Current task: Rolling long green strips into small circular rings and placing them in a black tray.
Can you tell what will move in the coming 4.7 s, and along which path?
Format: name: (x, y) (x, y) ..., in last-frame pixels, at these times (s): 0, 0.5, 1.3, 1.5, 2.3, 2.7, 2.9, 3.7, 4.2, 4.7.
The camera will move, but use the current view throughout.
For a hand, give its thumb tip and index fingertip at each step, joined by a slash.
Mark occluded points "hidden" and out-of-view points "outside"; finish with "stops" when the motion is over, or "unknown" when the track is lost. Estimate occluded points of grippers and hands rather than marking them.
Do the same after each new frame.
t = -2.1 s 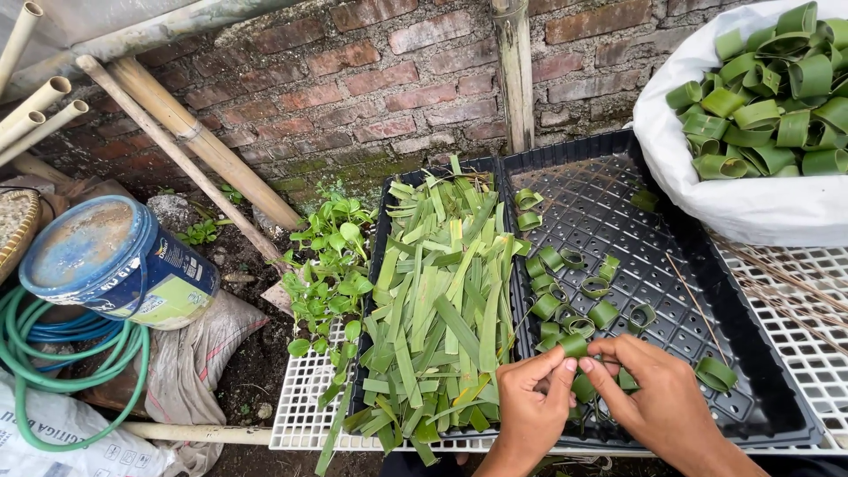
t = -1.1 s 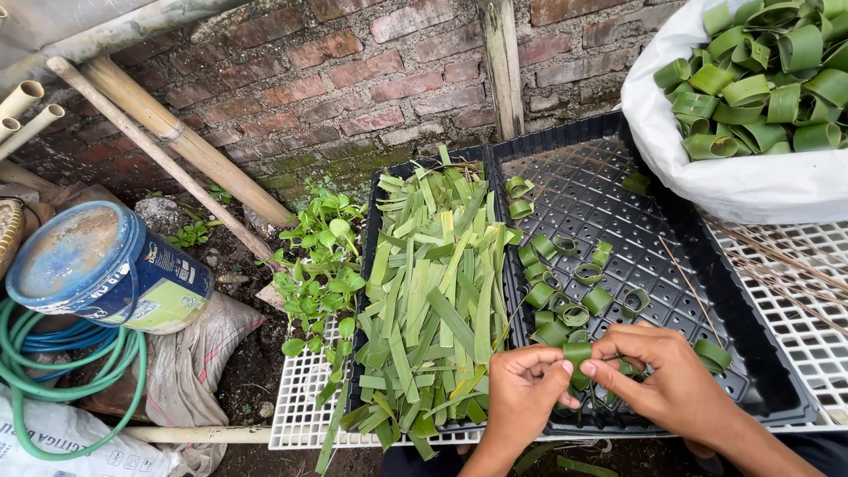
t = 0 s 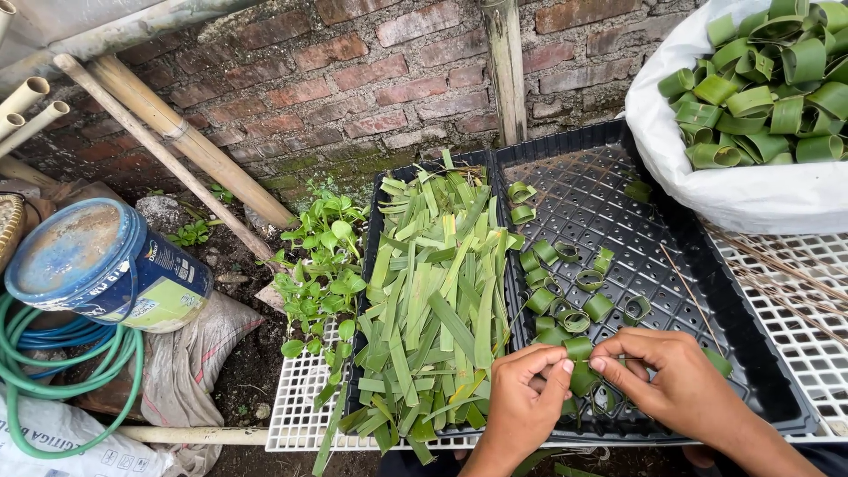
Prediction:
green leaf ring: (578, 348) (574, 350) (559, 317) hidden hidden hidden hidden hidden hidden hidden
green leaf strip: (452, 323) (452, 323) (452, 323) (459, 325) (496, 335) (531, 352) (552, 360) (566, 373) (563, 351) (558, 344)
left hand: (568, 362)/(577, 366) (577, 365)/(574, 371) (556, 338)/(562, 315) (455, 307)/(464, 315) (483, 324)/(484, 325) (527, 341)/(522, 346) (538, 351)/(548, 329) (549, 361)/(558, 350) (557, 359)/(554, 366) (560, 356)/(557, 348)
right hand: (595, 366)/(594, 364) (592, 369)/(589, 366) (621, 324)/(611, 329) (623, 332)/(611, 333) (560, 383)/(551, 348) (567, 385)/(547, 377) (561, 385)/(556, 389) (589, 363)/(558, 370) (575, 361)/(566, 372) (570, 365)/(561, 360)

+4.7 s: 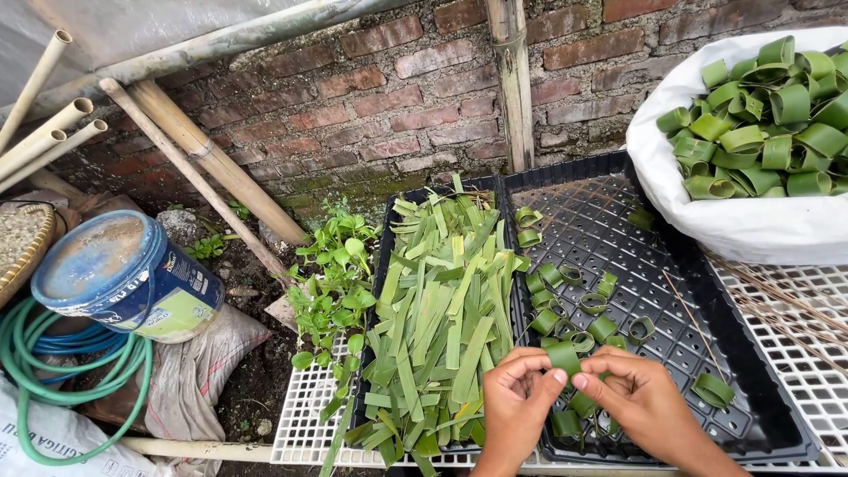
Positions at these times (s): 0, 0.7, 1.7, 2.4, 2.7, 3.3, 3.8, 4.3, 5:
thin brown pinning stick: hidden (596, 349) (578, 377) hidden hidden hidden hidden hidden (602, 380)
left hand: (565, 370)/(562, 363) (561, 366)/(558, 356) (566, 374)/(568, 393) (562, 377)/(571, 385) (564, 378)/(574, 379) (572, 377)/(576, 381) (576, 381)/(576, 374) (576, 389)/(576, 391) (571, 381)/(574, 382)
right hand: (575, 381)/(566, 376) (619, 361)/(594, 345) (584, 394)/(584, 384) (588, 388)/(581, 397) (587, 385)/(597, 413) (595, 379)/(592, 374) (586, 383)/(587, 382) (583, 392)/(584, 404) (594, 387)/(593, 386)

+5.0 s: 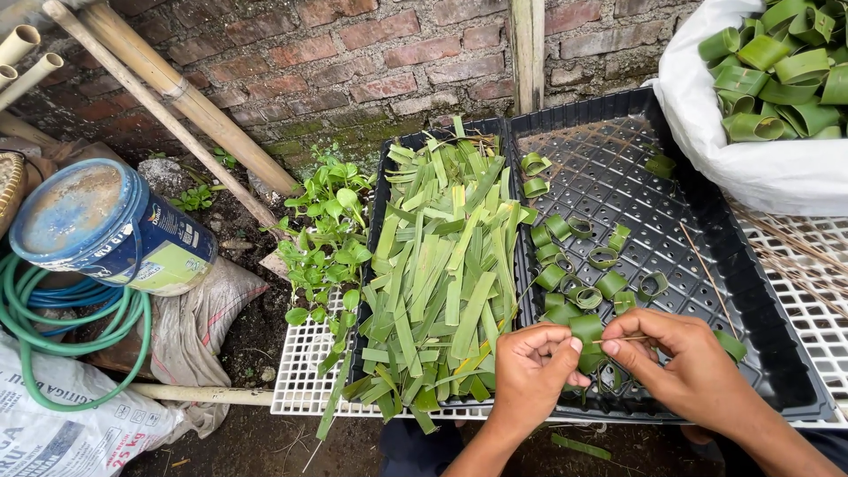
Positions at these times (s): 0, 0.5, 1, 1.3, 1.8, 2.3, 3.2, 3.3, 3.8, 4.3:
green leaf strip: (586, 329) (597, 331) (596, 329) (592, 331) (582, 327) (579, 331) (588, 170) stops
light green leaf strip: (473, 315) (473, 315) (473, 315) (473, 315) (473, 315) (473, 315) (473, 315) (474, 310) (513, 320) (552, 336)
left hand: (582, 342)/(584, 342) (588, 346)/(595, 347) (583, 346)/(595, 345) (590, 350)/(586, 355) (586, 340)/(587, 357) (588, 347)/(590, 340) (467, 304)/(457, 294) (475, 310)/(463, 302) (509, 311)/(503, 307) (544, 325)/(536, 293)
right hand: (606, 349)/(604, 347) (612, 349)/(609, 348) (610, 347)/(608, 351) (606, 351)/(602, 346) (604, 343)/(602, 341) (602, 343)/(592, 343) (654, 285)/(635, 279) (642, 296)/(614, 297) (596, 332)/(580, 338) (579, 374)/(553, 362)

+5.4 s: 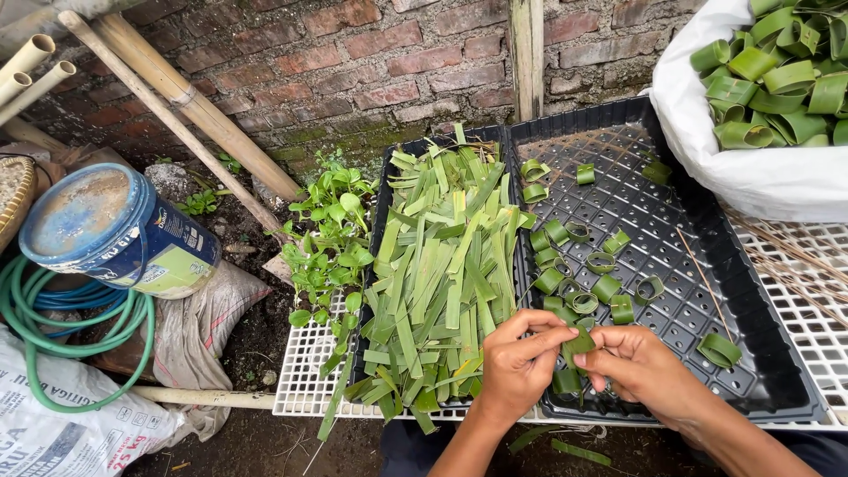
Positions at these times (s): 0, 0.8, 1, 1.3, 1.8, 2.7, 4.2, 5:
light green leaf strip: (578, 346) (575, 330) (574, 327) (573, 320) (574, 321) (560, 316) (569, 327) (576, 334)
left hand: (558, 331)/(576, 329) (570, 337)/(569, 340) (577, 340)/(578, 345) (568, 330)/(567, 328) (587, 337)/(588, 331) (570, 329)/(573, 329) (565, 336)/(573, 341) (568, 339)/(581, 341)
right hand: (572, 357)/(589, 373) (586, 337)/(590, 362) (585, 340)/(589, 364) (581, 337)/(582, 346) (587, 339)/(583, 350) (598, 340)/(581, 321) (592, 352)/(585, 343) (587, 344)/(596, 373)

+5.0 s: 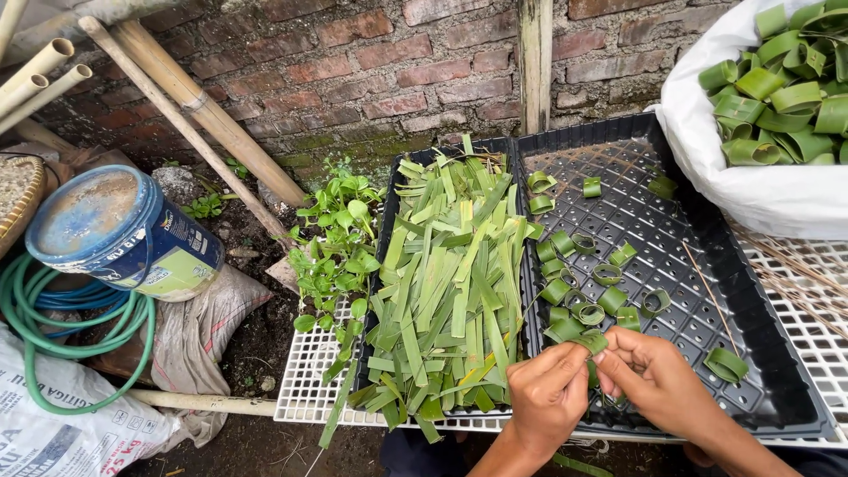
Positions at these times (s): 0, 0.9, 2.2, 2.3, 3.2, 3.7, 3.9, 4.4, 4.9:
left hand: (577, 348)/(590, 351) (583, 347)/(590, 329) (587, 362)/(591, 369) (587, 363)/(589, 371) (588, 354)/(590, 355) (593, 356)/(602, 356) (583, 348)/(591, 351) (589, 356)/(587, 350) (595, 359)/(594, 371)
right hand: (595, 355)/(604, 384) (601, 356)/(595, 340) (602, 361)/(602, 376) (601, 362)/(600, 377) (611, 358)/(605, 356) (608, 357)/(610, 379) (604, 356)/(601, 357) stops

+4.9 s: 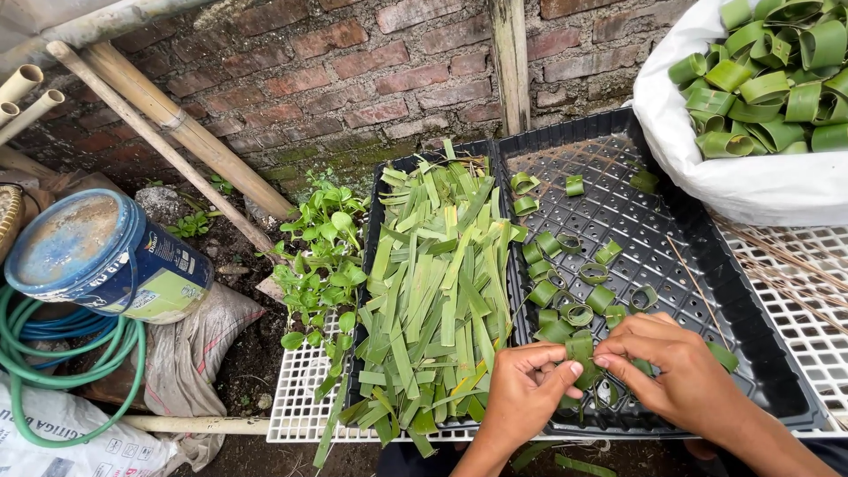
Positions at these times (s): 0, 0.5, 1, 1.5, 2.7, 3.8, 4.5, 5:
light green leaf strip: (579, 351) (582, 350) (576, 348) (560, 333) hidden hidden hidden hidden
wide green leaf strip: hidden hidden hidden hidden (421, 283) (499, 342) (533, 328) (511, 330)
narrow green leaf strip: hidden hidden hidden hidden hidden (462, 312) (437, 291) (437, 291)
left hand: (583, 364)/(582, 376) (586, 366)/(591, 360) (585, 359)/(589, 362) (564, 344)/(570, 336) (422, 295)/(410, 285) (471, 332)/(488, 320) (474, 313)/(474, 301) (504, 324)/(500, 317)
right hand: (596, 364)/(593, 357) (596, 364)/(595, 360) (594, 360)/(596, 357) (612, 335)/(603, 341) (593, 359)/(579, 359) (577, 349)/(565, 366) (546, 363)/(541, 365) (583, 347)/(553, 338)

